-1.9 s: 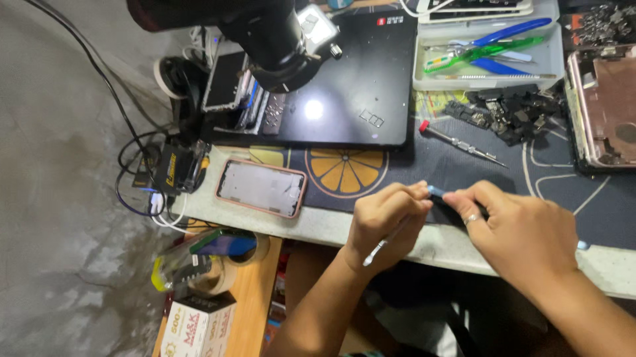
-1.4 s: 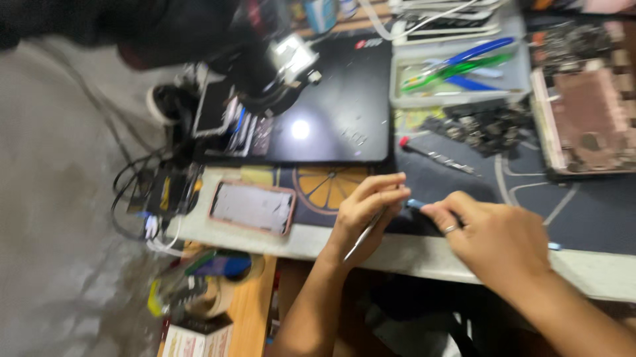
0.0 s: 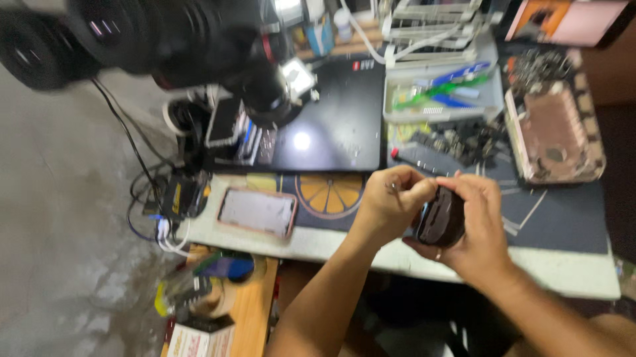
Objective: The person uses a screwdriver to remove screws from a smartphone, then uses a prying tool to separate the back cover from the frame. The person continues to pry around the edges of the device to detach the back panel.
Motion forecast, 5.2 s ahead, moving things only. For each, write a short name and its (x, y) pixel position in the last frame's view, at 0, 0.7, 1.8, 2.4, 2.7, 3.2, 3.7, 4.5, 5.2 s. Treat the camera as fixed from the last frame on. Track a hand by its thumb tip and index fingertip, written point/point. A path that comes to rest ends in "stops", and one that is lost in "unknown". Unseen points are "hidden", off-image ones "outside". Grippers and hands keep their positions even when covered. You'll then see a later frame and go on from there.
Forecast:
blue smartphone: (437, 216) (451, 194) (437, 208) (437, 205) (428, 196) (442, 186) (447, 199) (444, 203) (439, 202)
thin metal prying tool: (396, 185) (364, 219) (413, 293) (437, 276) (449, 268) (470, 253) (445, 296) (410, 294) (451, 299)
left hand: (434, 184)/(433, 194) (384, 214)/(385, 207) (426, 247)/(426, 228) (446, 235)/(436, 224) (459, 220)/(443, 214) (458, 216)/(449, 190) (452, 234)/(441, 230) (425, 242)/(430, 227) (448, 232)/(433, 222)
right hand: (409, 242)/(442, 181) (405, 205)/(485, 166) (419, 211)/(452, 196) (382, 212)/(448, 198) (378, 212)/(447, 182) (447, 186)/(463, 190) (441, 194)/(454, 198) (420, 201)/(458, 190) (433, 199)/(451, 194)

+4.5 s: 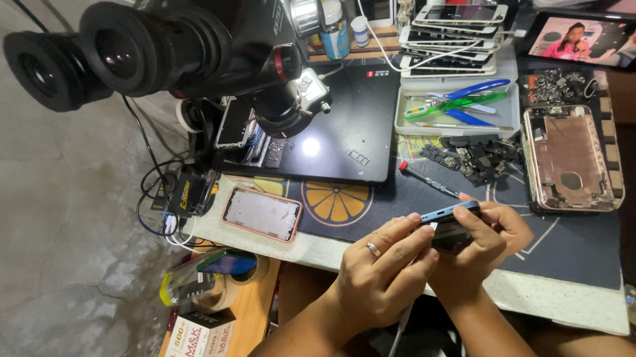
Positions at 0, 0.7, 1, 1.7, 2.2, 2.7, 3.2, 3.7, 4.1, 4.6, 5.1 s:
blue smartphone: (449, 222) (444, 218) (454, 215) (463, 219) (460, 221) (448, 224) (459, 221) (462, 214) (465, 218) (465, 219) (466, 212)
thin metal prying tool: (405, 317) (447, 328) (441, 300) (414, 306) (397, 310) (436, 317) (408, 272) (375, 281) (388, 295) (392, 295) (454, 317)
left hand: (425, 264)/(431, 250) (450, 257)/(436, 246) (434, 248)/(436, 239) (417, 236)/(423, 230) (424, 261)/(430, 246) (435, 268)/(430, 249) (414, 255)/(431, 234) (420, 235)/(417, 234) (423, 241)/(430, 238) (418, 246)/(432, 236) (453, 235)/(444, 227)
right hand: (424, 216)/(465, 210) (438, 214)/(457, 212) (441, 213)/(468, 209) (421, 214)/(487, 206) (416, 219)/(476, 215) (444, 225)/(456, 224) (427, 221)/(469, 219) (424, 220)/(464, 207) (428, 221)/(469, 209) (426, 222)/(463, 211) (451, 210)/(461, 209)

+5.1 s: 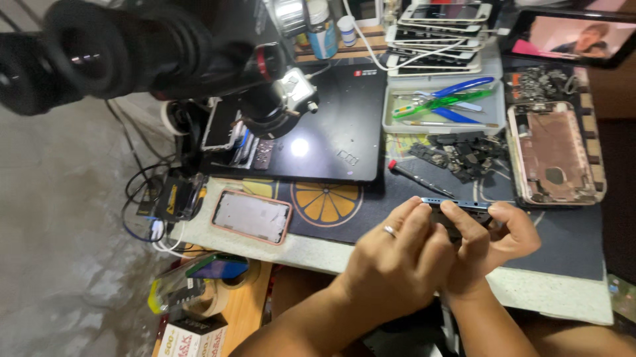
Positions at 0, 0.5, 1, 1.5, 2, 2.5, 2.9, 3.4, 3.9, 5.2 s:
blue smartphone: (455, 211) (464, 213) (466, 208) (472, 210) (465, 216) (456, 211) (465, 203) (469, 201) (475, 202) (421, 223)
thin metal prying tool: (444, 315) (438, 291) (479, 289) (443, 243) (404, 227) (377, 262) (393, 275) (415, 284) (416, 290) (356, 303)
left hand: (442, 234)/(433, 226) (438, 243)/(438, 234) (468, 229)/(456, 217) (436, 235)/(442, 218) (430, 225)/(434, 218) (428, 224)/(421, 220) (439, 226)/(434, 224) (447, 225)/(433, 237) (453, 231)/(444, 235) (389, 255)/(385, 251)
right hand: (441, 210)/(450, 208) (431, 218)/(462, 208) (443, 210)/(463, 208) (434, 205)/(463, 205) (415, 226)/(463, 214) (421, 219)/(456, 203) (432, 207)/(469, 197) (451, 201)/(476, 198) (449, 204)/(482, 205) (394, 234)/(410, 223)

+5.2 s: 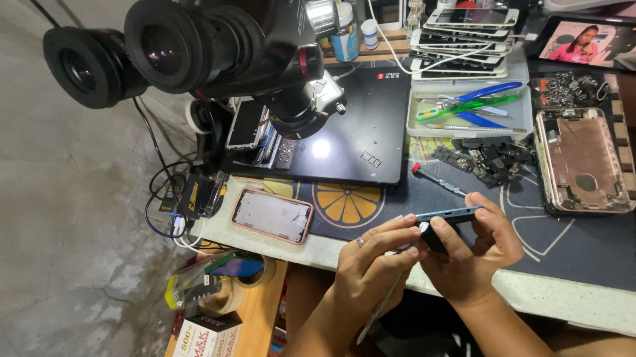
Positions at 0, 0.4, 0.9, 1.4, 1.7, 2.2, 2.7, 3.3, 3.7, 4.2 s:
blue smartphone: (447, 222) (446, 222) (445, 213) (478, 202) (501, 203) (506, 221) (482, 220) (486, 220) (477, 218) (475, 220)
thin metal prying tool: (386, 299) (402, 310) (423, 307) (358, 232) (381, 231) (411, 230) (395, 216) (397, 218) (361, 223) (417, 253)
left hand: (419, 252)/(416, 248) (424, 254)/(417, 253) (431, 235)/(421, 237) (406, 217)/(399, 213) (428, 209)/(436, 206) (444, 221)/(440, 216) (427, 203)/(420, 202) (433, 208)/(427, 207) (378, 216)/(409, 209) (441, 240)/(440, 234)
right hand: (418, 233)/(438, 221) (417, 228)/(435, 221) (422, 223)/(433, 220) (470, 196)/(539, 183) (516, 194)/(570, 186) (526, 225)/(579, 224) (530, 240)/(543, 239) (533, 224)/(541, 233) stops

